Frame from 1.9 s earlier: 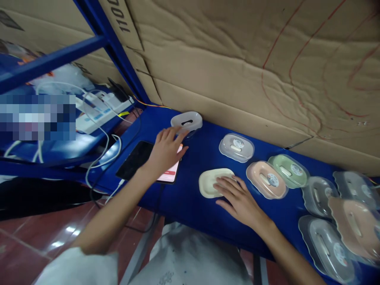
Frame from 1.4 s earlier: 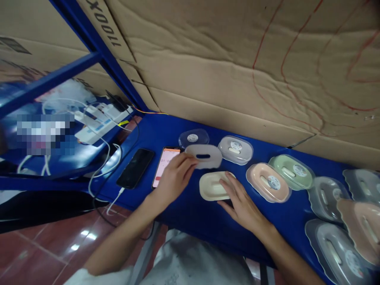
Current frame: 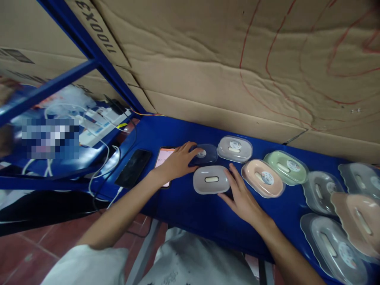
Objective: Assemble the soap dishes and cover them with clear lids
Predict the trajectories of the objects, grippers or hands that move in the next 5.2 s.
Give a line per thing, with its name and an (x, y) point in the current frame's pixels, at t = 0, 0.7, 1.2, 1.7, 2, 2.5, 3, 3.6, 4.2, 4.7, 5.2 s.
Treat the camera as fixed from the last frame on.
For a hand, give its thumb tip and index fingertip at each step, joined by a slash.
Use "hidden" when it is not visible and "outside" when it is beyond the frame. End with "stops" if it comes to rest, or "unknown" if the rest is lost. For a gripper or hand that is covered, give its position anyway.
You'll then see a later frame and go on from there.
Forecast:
small grey slotted insert: (211, 180) (212, 175) (215, 174) (217, 174) (218, 173) (218, 168) (219, 170) (219, 170) (218, 170) stops
small clear lid: (204, 154) (211, 173) (215, 173) (216, 177) (217, 177) (218, 170) (218, 171) (219, 173) (218, 173) (205, 146) (197, 147)
small clear lid: (235, 148) (235, 148) (235, 148) (235, 148) (235, 148) (235, 148) (235, 148) (235, 148) (235, 148) (236, 145) (237, 135)
left hand: (197, 163)/(203, 149) (205, 188)/(210, 169) (211, 188)/(214, 168) (215, 188)/(219, 165) (216, 185)/(221, 164) (217, 183)/(220, 162) (212, 182)/(222, 166) (212, 179)/(222, 164) (212, 179)/(223, 164) (203, 155)/(206, 141) (211, 184)/(219, 174)
right hand: (222, 192)/(225, 168) (224, 189)/(230, 169) (224, 186)/(222, 168) (222, 186)/(225, 168) (220, 185)/(225, 169) (222, 182)/(224, 165) (222, 182)/(229, 164) (224, 181)/(231, 161) (224, 182)/(224, 166) (230, 162)/(228, 146) (242, 140)/(236, 133)

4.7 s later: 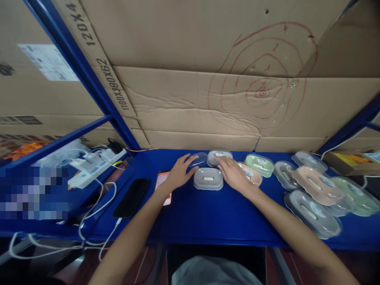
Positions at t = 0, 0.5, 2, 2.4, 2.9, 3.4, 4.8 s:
small grey slotted insert: (208, 178) (210, 177) (196, 155) stops
small clear lid: (220, 157) (219, 150) (223, 146) stops
small clear lid: (251, 174) (251, 174) (251, 174) (240, 174) (234, 156) stops
small pink slotted insert: (251, 176) (251, 176) (251, 176) (251, 176) (234, 177) (233, 174) (212, 162)
left hand: (197, 168)/(197, 158) (209, 189)/(213, 179) (200, 179)/(205, 167) (200, 178)/(205, 170) (201, 180)/(203, 169) (199, 181)/(199, 163) (199, 178)/(200, 160)
right hand: (219, 168)/(214, 157) (222, 151)/(217, 148) (235, 162)/(233, 153) (231, 174)/(223, 163) (231, 183)/(230, 173) (229, 180)/(229, 172) (255, 166)/(250, 155)

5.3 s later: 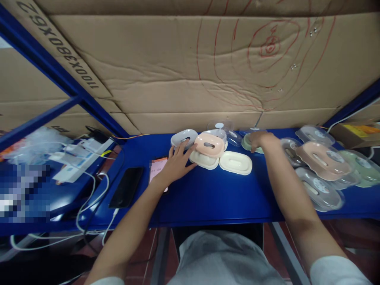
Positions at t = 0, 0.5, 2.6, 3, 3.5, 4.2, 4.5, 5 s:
small green slotted insert: (248, 137) (235, 129) (206, 131) stops
large pink slotted insert: (322, 161) (322, 161) (198, 150) (208, 145) (242, 156) (256, 162) stops
large cream soap dish base: hidden hidden hidden (206, 161) (205, 166) (236, 155) stops
large clear lid: (323, 192) (323, 192) (323, 192) (323, 192) (323, 192) (323, 192) (309, 183) (215, 186)
large grey slotted insert: (321, 193) (321, 193) (321, 193) (321, 193) (321, 193) (321, 193) (307, 185) (215, 189)
left hand: (196, 162)/(196, 145) (196, 162)/(198, 146) (199, 162)/(195, 140) (204, 171)/(201, 144) (213, 182)/(204, 149) (213, 178)/(212, 151) (215, 181)/(219, 168) (213, 205)/(220, 159)

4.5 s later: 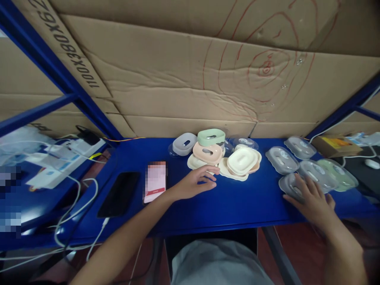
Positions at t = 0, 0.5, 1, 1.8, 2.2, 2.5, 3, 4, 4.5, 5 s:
large clear lid: (299, 188) (221, 189) (239, 143) (244, 142) hidden hidden hidden hidden hidden hidden
large grey slotted insert: (297, 189) (221, 191) (225, 181) (215, 160) (226, 142) (224, 133) stops
large cream soap dish base: hidden hidden hidden hidden (209, 157) (183, 141) stops
large clear lid: (282, 159) (282, 159) (282, 159) (282, 159) (282, 159) (282, 159) (278, 158) (276, 141) stops
large grey slotted insert: (281, 161) (281, 161) (281, 161) (281, 161) (281, 161) (281, 161) (281, 161) (272, 150) (264, 144) (264, 144)
left hand: (217, 185)/(220, 173) (217, 209)/(222, 164) (219, 192)/(218, 164) (212, 180)/(201, 145) (206, 169)/(195, 142) (187, 149)/(178, 142) (187, 154)/(184, 141) (187, 155)/(187, 145) stops
right hand: (285, 190)/(293, 174) (221, 211)/(219, 178) (233, 143)/(240, 132) (219, 171)/(214, 166) (233, 151)/(229, 148) (225, 137)/(221, 135) (274, 158)/(282, 150) (271, 152)/(272, 150) (280, 149)/(281, 141) unknown

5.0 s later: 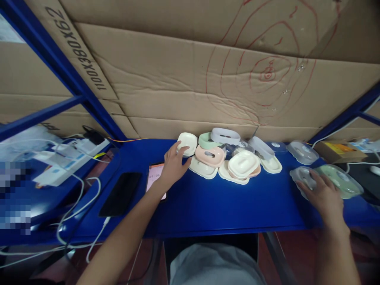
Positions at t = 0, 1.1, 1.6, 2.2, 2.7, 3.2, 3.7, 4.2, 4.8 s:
large grey slotted insert: hidden (197, 151) (193, 143) (193, 141) (219, 132) (221, 135) stops
large cream soap dish base: hidden hidden (193, 153) (192, 152) (191, 145) (221, 121) (222, 127) stops
large clear lid: (341, 180) (341, 180) (341, 180) (341, 180) (341, 180) (341, 180) (331, 179) (312, 180) (225, 116)
large green slotted insert: (340, 182) (340, 182) (340, 182) (340, 182) (340, 182) (340, 182) (330, 180) (310, 181) (195, 151)
left hand: (189, 158)/(189, 149) (195, 160)/(188, 138) (193, 155)/(182, 136) (191, 155)/(180, 136) (189, 152)/(179, 137) (189, 153)/(182, 136) (195, 158)/(194, 143) (203, 175)/(211, 161) (190, 156)/(184, 136)

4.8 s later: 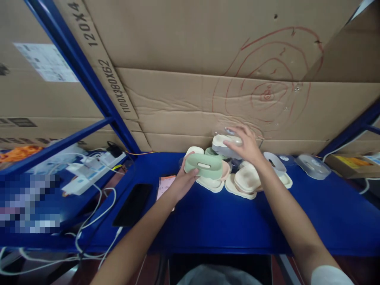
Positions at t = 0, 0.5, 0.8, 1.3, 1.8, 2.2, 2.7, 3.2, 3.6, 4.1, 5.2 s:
large green slotted insert: (204, 165) (207, 165) (208, 156) (229, 134) stops
large cream soap dish base: hidden hidden (205, 169) (205, 166) (201, 163) (190, 157) (194, 156) stops
large clear lid: (313, 166) (313, 166) (313, 166) (313, 166) (313, 166) (313, 166) (310, 162) (311, 160) (225, 173) (241, 171) (252, 150)
large grey slotted insert: (312, 168) (312, 168) (312, 168) (312, 168) (312, 168) (312, 168) (309, 164) (309, 162) (223, 176) (217, 175) (239, 165)
large cream soap dish base: hidden hidden hidden hidden hidden hidden hidden (304, 163) (218, 188) (217, 188) (218, 192)
left hand: (199, 169)/(193, 151) (200, 170)/(196, 153) (201, 173)/(195, 153) (201, 170)/(194, 153) (197, 168)/(193, 151) (193, 163)/(180, 152) (195, 167)/(186, 152) (200, 167)/(197, 157) (212, 195)/(207, 157) (215, 189)/(208, 161) (217, 193)/(212, 163)
right hand: (223, 145)/(224, 133) (207, 174)/(202, 164) (212, 158)/(208, 157) (230, 141)/(227, 135) (203, 172)/(200, 167) (257, 135)/(252, 134) (300, 164)/(310, 162) (309, 158)/(318, 159) (234, 187)/(239, 172) (246, 179)/(249, 167) (244, 179)/(243, 167)

